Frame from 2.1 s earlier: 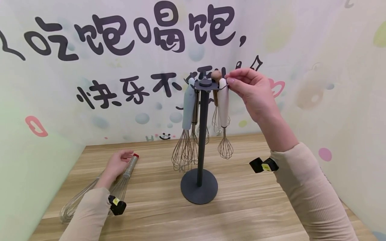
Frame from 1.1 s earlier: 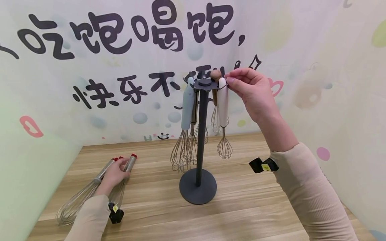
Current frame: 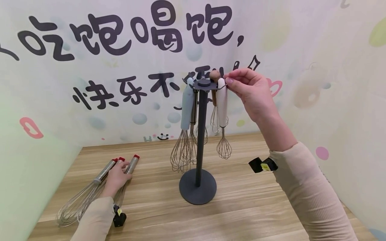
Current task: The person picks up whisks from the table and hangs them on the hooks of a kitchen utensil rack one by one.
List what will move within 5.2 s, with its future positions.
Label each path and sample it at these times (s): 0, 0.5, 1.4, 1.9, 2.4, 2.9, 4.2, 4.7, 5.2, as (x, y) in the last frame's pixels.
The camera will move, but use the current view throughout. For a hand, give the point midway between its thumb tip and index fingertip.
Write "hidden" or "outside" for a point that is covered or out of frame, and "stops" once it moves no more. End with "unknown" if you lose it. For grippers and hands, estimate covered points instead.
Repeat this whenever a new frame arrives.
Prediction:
steel whisk with red cap: (125, 181) (126, 178) (127, 158) (134, 148) (138, 143) (148, 142) (163, 135) (167, 135) (168, 136)
left hand: (130, 169) (131, 165) (130, 142) (137, 131) (141, 125) (151, 126) (166, 120) (171, 119) (173, 119)

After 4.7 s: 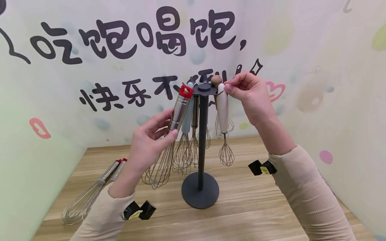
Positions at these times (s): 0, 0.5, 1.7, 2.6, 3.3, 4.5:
steel whisk with red cap: (171, 136) (172, 137) (186, 137) (186, 136) (185, 132) (182, 131)
left hand: (174, 121) (176, 120) (186, 125) (186, 126) (185, 122) (179, 123)
right hand: (228, 86) (230, 87) (230, 79) (223, 86) (220, 90) (228, 84)

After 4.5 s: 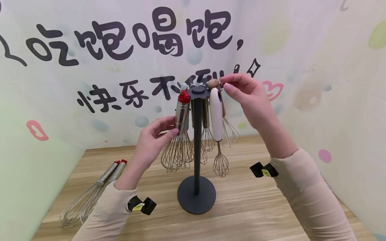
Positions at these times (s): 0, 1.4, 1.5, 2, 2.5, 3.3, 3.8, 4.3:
left hand: (176, 124) (175, 125) (175, 125) (176, 126) (162, 122) (121, 151) (114, 164) (115, 169)
right hand: (224, 85) (216, 83) stops

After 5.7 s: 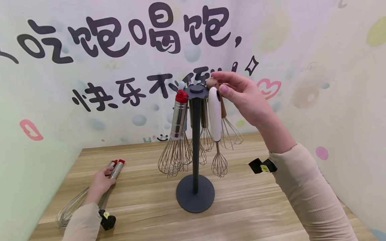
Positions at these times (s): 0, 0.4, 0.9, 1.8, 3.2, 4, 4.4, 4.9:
steel whisk with red cap: (109, 185) (109, 184) (110, 181) (110, 161) (156, 154) (146, 147) (142, 144) (142, 144)
dark gray utensil rack: (196, 149) (196, 149) (196, 149) (196, 149) (197, 151) (190, 153) stops
left hand: (114, 173) (113, 172) (114, 170) (114, 141) (160, 141) (149, 133) (145, 130) (146, 131)
right hand: (215, 82) (214, 80) (213, 82) (212, 84) (212, 82) (202, 85) (199, 85) (206, 78)

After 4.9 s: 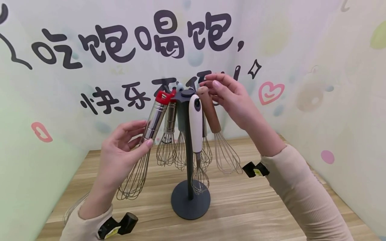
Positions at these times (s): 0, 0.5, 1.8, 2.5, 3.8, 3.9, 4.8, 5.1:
steel whisk with red cap: (145, 145) (145, 145) (148, 142) (152, 143) (161, 138) (162, 138) (165, 135) (165, 135)
left hand: (149, 133) (150, 133) (152, 128) (155, 128) (161, 128) (161, 127) (163, 125) (164, 125)
right hand: (208, 82) (207, 85) (206, 85) (206, 86) (212, 85) (213, 87) (211, 91) (210, 91)

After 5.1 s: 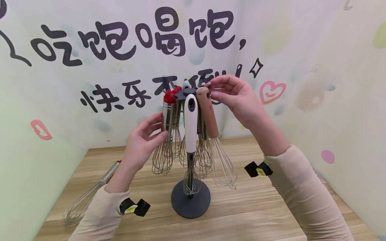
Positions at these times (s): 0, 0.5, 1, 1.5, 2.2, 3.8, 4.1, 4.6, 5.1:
left hand: (165, 123) (165, 124) (163, 125) (149, 123) (116, 141) (101, 176) (102, 177) (103, 178) (105, 178)

